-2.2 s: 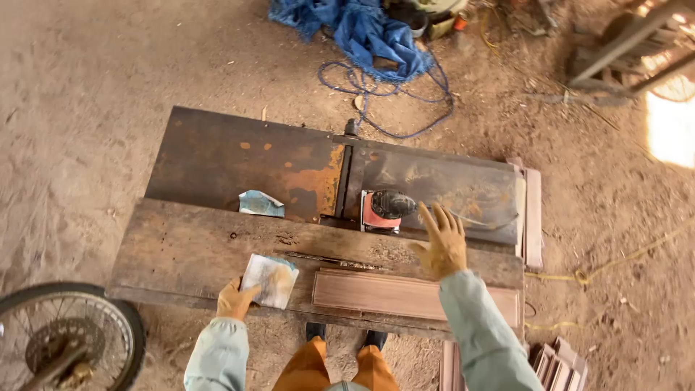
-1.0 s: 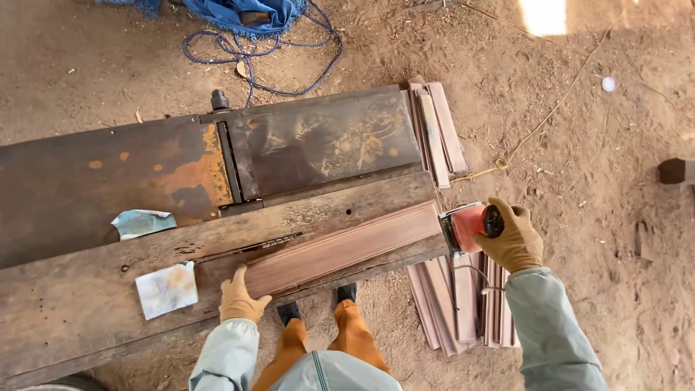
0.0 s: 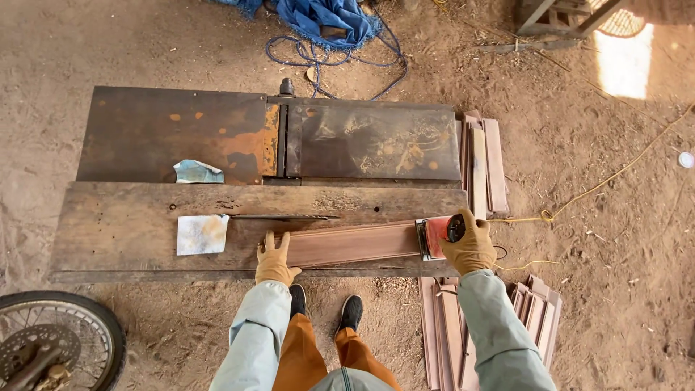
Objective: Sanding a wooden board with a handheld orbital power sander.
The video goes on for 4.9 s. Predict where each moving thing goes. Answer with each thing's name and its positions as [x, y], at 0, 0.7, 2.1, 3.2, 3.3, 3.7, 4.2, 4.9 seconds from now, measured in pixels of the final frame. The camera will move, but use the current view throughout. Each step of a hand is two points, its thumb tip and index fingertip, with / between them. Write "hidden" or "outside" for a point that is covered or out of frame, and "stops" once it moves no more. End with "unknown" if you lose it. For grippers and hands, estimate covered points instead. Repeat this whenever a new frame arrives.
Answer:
red and black power sander: [440, 235] [398, 240] [439, 235] [354, 241] [343, 241] [302, 246] [375, 250] [451, 236]
reddish-brown wooden board: [367, 243] [363, 246] [364, 243] [347, 244] [348, 243] [354, 248] [356, 253] [365, 249]
left hand: [300, 271]/[287, 232] [291, 278]/[286, 237] [285, 279]/[279, 237] [285, 276]/[279, 233] [284, 277]/[279, 234] [282, 278]/[278, 235] [281, 279]/[272, 236] [286, 281]/[279, 237]
right hand: [440, 238]/[458, 211] [398, 242]/[412, 215] [441, 234]/[457, 217] [358, 242]/[369, 219] [346, 242]/[356, 217] [292, 238]/[306, 232] [366, 237]/[380, 228] [455, 239]/[472, 210]

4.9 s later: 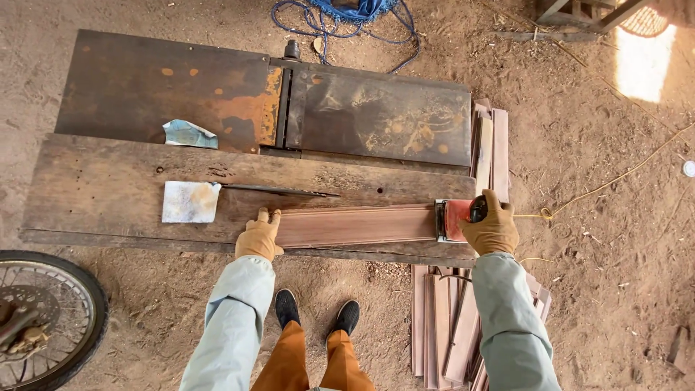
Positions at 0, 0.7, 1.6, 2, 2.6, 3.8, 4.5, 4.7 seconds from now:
red and black power sander: [458, 218] [377, 221] [285, 223] [273, 221] [352, 222] [425, 214] [321, 223] [297, 224]
left hand: [282, 254]/[277, 208] [283, 255]/[278, 208] [271, 250]/[266, 204] [275, 250]/[273, 205] [272, 211]/[259, 207] [265, 249]/[272, 203] [265, 249]/[265, 206] [265, 251]/[256, 194]
right hand: [461, 222]/[483, 193] [378, 222]/[393, 194] [280, 228]/[296, 197] [267, 222]/[283, 199] [346, 212]/[367, 204] [425, 217]/[444, 189] [324, 225]/[333, 198] [297, 226]/[309, 199]

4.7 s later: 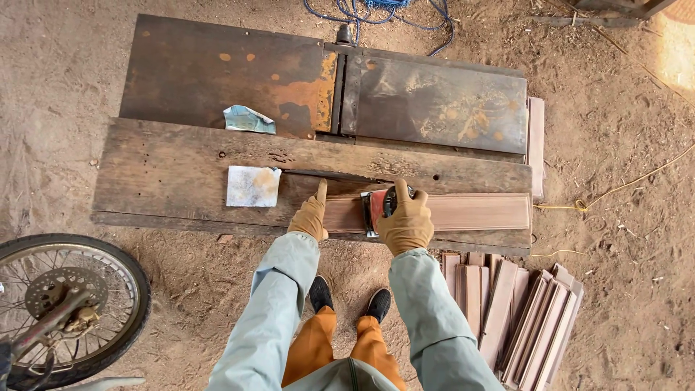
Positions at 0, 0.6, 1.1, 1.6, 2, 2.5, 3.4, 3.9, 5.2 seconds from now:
red and black power sander: [380, 210] [354, 210] [349, 209] [384, 213] [460, 210] [522, 207] [497, 203] [429, 210] [368, 215]
left hand: [328, 237]/[320, 182] [332, 235]/[320, 178] [332, 235]/[318, 178] [326, 237]/[328, 193] [325, 236]/[326, 190] [322, 238]/[322, 191] stops
right hand: [380, 212]/[393, 185] [354, 214]/[368, 184] [349, 217]/[363, 182] [378, 206]/[398, 185] [460, 210]/[479, 187] [528, 207]/[548, 182] [498, 204]/[515, 177] [429, 212]/[444, 186] [362, 208]/[380, 189]

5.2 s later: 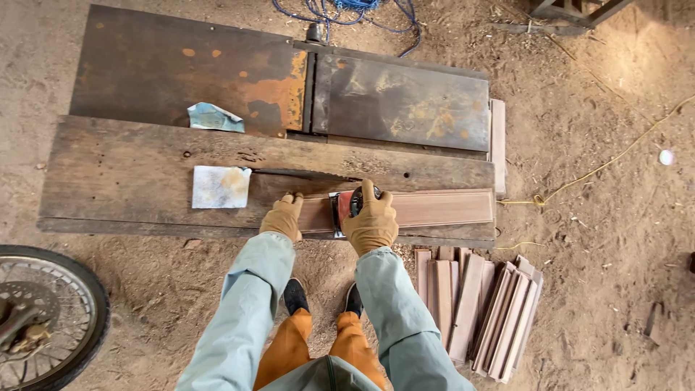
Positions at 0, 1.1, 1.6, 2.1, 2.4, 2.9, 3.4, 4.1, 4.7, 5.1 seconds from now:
red and black power sander: [349, 210] [503, 198] [495, 195] [424, 202] [385, 206] [334, 209] [326, 210] [460, 203] [500, 196] [482, 194]
left hand: [301, 236]/[299, 192] [302, 238]/[299, 190] [303, 237]/[301, 191] [300, 242]/[297, 194] [299, 240]/[292, 191] [306, 238]/[288, 182] [305, 235]/[290, 182] [309, 234]/[306, 188] [297, 226]/[285, 193] [298, 234]/[296, 190]
right hand: [343, 204]/[360, 184] [508, 195]/[527, 173] [496, 197]/[514, 174] [423, 206]/[441, 175] [386, 210]/[400, 180] [334, 212]/[344, 182] [321, 211]/[336, 186] [459, 205]/[479, 182] [504, 194]/[526, 172] [487, 190]/[501, 171]

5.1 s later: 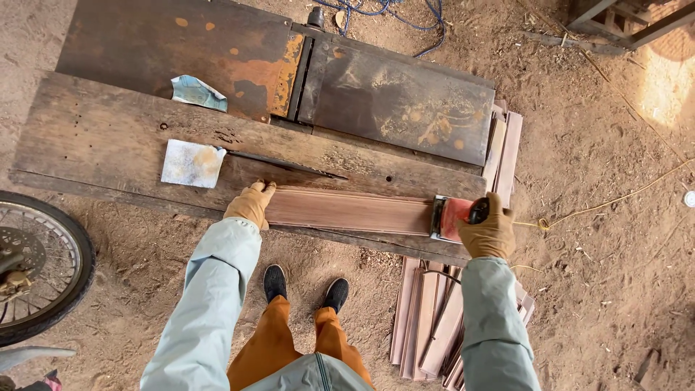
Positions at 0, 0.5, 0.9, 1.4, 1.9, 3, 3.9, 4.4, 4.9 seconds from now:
red and black power sander: [458, 218] [384, 213] [322, 213] [273, 210] [327, 215] [494, 235] [527, 307] [526, 298] [527, 292]
reddish-brown wooden board: [372, 213] [363, 213] [364, 216] [357, 220] [352, 220] [370, 223] [370, 227] [367, 173] [344, 208]
left hand: [266, 226]/[272, 181] [263, 229]/[273, 181] [264, 230]/[265, 175] [266, 235]/[258, 175] [256, 231]/[264, 186] [249, 219]/[263, 189] [384, 234]/[386, 216] [383, 204]/[370, 200] [338, 211]/[336, 212]
right hand: [465, 215]/[483, 197] [384, 214]/[406, 186] [325, 214]/[340, 187] [273, 217]/[290, 183] [327, 216]/[344, 192] [498, 237]/[523, 214] [531, 311]/[570, 301] [527, 306]/[567, 294] [528, 302]/[568, 289]

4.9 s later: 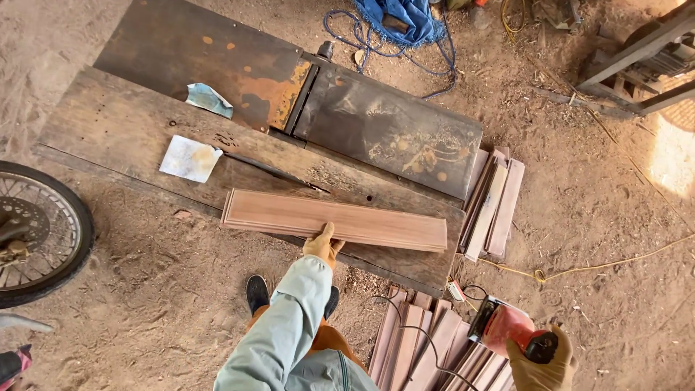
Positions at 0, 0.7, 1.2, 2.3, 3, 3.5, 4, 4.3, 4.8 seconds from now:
red and black power sander: [510, 332] [424, 235] [397, 216] [293, 202] [401, 213] [450, 219] [423, 213] [385, 216] [325, 211]
reddish-brown wooden board: [335, 220] [355, 221] [353, 222] [347, 217] [356, 216] [358, 217] [359, 216] [354, 219] [358, 225]
left hand: [328, 223]/[326, 223] [270, 234]/[262, 185] [263, 238]/[266, 188] [259, 233]/[260, 183] [268, 233]/[267, 186] [270, 233]/[267, 185] [252, 225]/[273, 196] [263, 224]/[269, 196] [261, 222]/[275, 198]
right hand: [511, 343]/[554, 334] [422, 242]/[448, 216] [395, 220]/[421, 192] [290, 198]/[308, 181] [402, 217]/[423, 190] [451, 223]/[474, 200] [423, 217]/[446, 191] [383, 218]/[403, 192] [326, 209]/[341, 186]

